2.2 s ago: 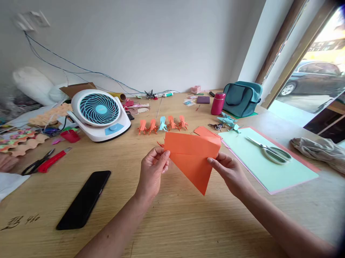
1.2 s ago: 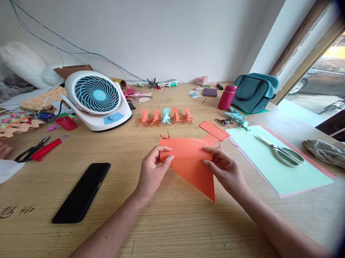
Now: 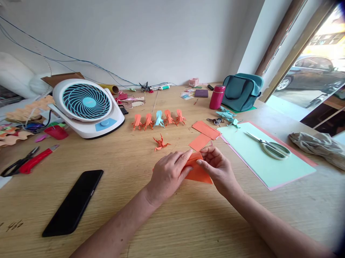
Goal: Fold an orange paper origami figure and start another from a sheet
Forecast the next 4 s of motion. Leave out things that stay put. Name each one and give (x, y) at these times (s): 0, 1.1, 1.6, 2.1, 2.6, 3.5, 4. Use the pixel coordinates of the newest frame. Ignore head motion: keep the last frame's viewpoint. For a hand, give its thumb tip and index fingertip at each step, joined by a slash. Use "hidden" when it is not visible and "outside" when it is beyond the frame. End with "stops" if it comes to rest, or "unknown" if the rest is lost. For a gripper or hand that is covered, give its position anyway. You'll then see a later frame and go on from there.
orange folded paper sheet: (197, 171) (197, 168) (199, 171) (200, 173) (200, 176) (199, 170) (204, 161)
left hand: (191, 165)/(192, 152) (190, 164)/(193, 158) (191, 165)/(193, 160) (189, 167)/(192, 163) (189, 167)/(192, 164) (186, 163)/(189, 160) (183, 157)/(185, 149)
right hand: (198, 161)/(204, 154) (201, 160)/(200, 154) (201, 160)/(200, 156) (201, 160)/(200, 161) (200, 160)/(200, 162) (209, 154)/(208, 156) (221, 143)/(221, 146)

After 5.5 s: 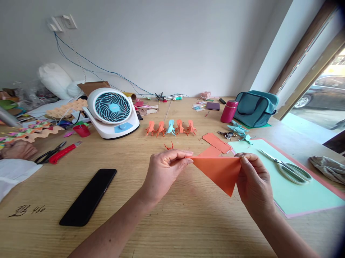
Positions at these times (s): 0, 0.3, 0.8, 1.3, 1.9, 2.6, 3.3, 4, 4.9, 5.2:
orange folded paper sheet: (220, 171) (221, 171) (190, 199) (177, 209) (177, 207) (183, 208) (185, 206) (185, 207) (186, 204) (186, 202)
left hand: (192, 160)/(193, 157) (192, 159)/(193, 157) (174, 155)/(168, 160) (178, 173)/(174, 177) (178, 175)/(181, 178) (189, 199)/(184, 185) (193, 209)/(185, 181) (189, 205)/(183, 180) stops
right hand: (242, 157)/(242, 160) (241, 157)/(241, 160) (212, 182)/(214, 188) (201, 212)/(197, 214) (204, 222)/(195, 220) (215, 236)/(200, 224) (207, 228)/(194, 217) (198, 209)/(192, 207) (215, 228)/(202, 215) (211, 230)/(198, 214)

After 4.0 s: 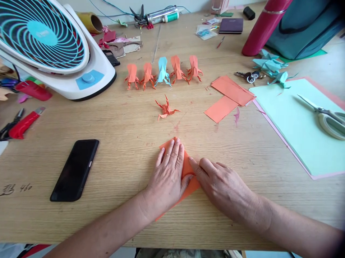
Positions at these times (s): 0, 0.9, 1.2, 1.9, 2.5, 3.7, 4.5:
orange folded paper sheet: (186, 174) (187, 172) (188, 171) (179, 180) stops
left hand: (191, 172)/(183, 146) (189, 171)/(183, 146) (189, 171)/(184, 146) (186, 156)/(185, 144) (182, 150)/(180, 139) (174, 157)/(182, 147) (176, 158)/(180, 150)
right hand: (202, 177)/(194, 174) (222, 198)/(207, 183) (218, 204)/(203, 187) (217, 200)/(199, 185) (219, 201)/(199, 185) (210, 194)/(198, 188) (203, 167)/(201, 170)

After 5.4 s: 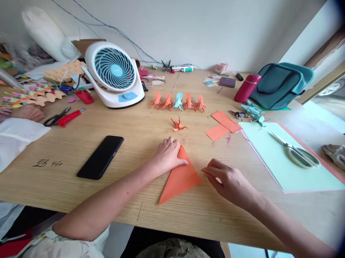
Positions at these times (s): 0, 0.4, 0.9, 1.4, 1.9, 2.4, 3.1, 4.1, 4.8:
orange folded paper sheet: (180, 177) (184, 181) (191, 182) (196, 182) (195, 175) (192, 169) (189, 164) (190, 167) (190, 168)
left hand: (186, 164)/(179, 150) (185, 163)/(182, 150) (197, 148)/(191, 152) (200, 149)/(194, 153) (196, 140)/(188, 147) (195, 135)/(192, 143) (193, 134)/(186, 141) (190, 133)/(189, 140) (190, 134)/(189, 141)
right hand: (209, 172)/(202, 174) (198, 151)/(193, 154) (197, 150)/(195, 156) (195, 153)/(201, 161) (196, 153)/(206, 162) (199, 152)/(211, 162) (203, 165)/(216, 170) (206, 170)/(215, 177) (207, 171)/(216, 181)

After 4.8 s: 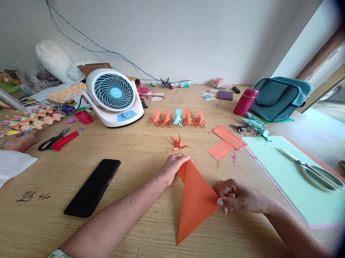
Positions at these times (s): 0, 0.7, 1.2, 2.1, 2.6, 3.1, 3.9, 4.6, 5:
orange folded paper sheet: (195, 199) (196, 200) (196, 199) (197, 200) (196, 200) (196, 201) (195, 205) (185, 191) (184, 187)
left hand: (192, 156)/(192, 164) (192, 156)/(192, 164) (193, 156)/(192, 164) (193, 156)/(192, 165) (194, 157)/(192, 166) (200, 164)/(196, 174) (203, 181)/(196, 185) (190, 150)/(189, 162) (185, 145)/(185, 157)
right hand: (216, 204)/(228, 216) (217, 204)/(230, 216) (217, 205)/(230, 217) (217, 205)/(231, 217) (209, 194)/(223, 202) (205, 189)/(216, 196) (197, 184)/(211, 194) (201, 194)/(218, 202) (206, 200)/(209, 198)

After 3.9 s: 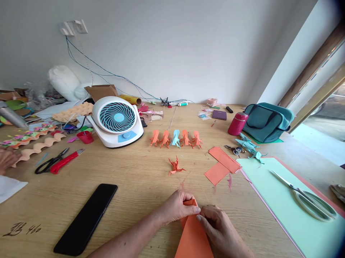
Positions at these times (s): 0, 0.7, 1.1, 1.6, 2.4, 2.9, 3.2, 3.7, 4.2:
orange folded paper sheet: (193, 239) (183, 223) (182, 220) (186, 226) (195, 199) (198, 209) (200, 210) (196, 205) (152, 158)
white-handled scissors: (305, 198) (305, 198) (305, 198) (305, 198) (305, 198) (302, 195) (304, 195) (293, 191) (215, 188)
left hand: (201, 211)/(194, 215) (187, 178)/(187, 190) (183, 173)/(183, 184) (188, 180)/(188, 191) (202, 205)/(204, 200) (207, 219)/(206, 214) (207, 223)/(203, 218) (203, 211)/(205, 206) (152, 151)/(153, 152)
right hand: (195, 214)/(209, 225) (198, 227)/(216, 236) (203, 235)/(207, 230) (200, 224)/(216, 234) (209, 203)/(217, 219) (308, 202)/(308, 199) (310, 204)/(316, 203) (295, 199)/(297, 197) (210, 195)/(205, 192)

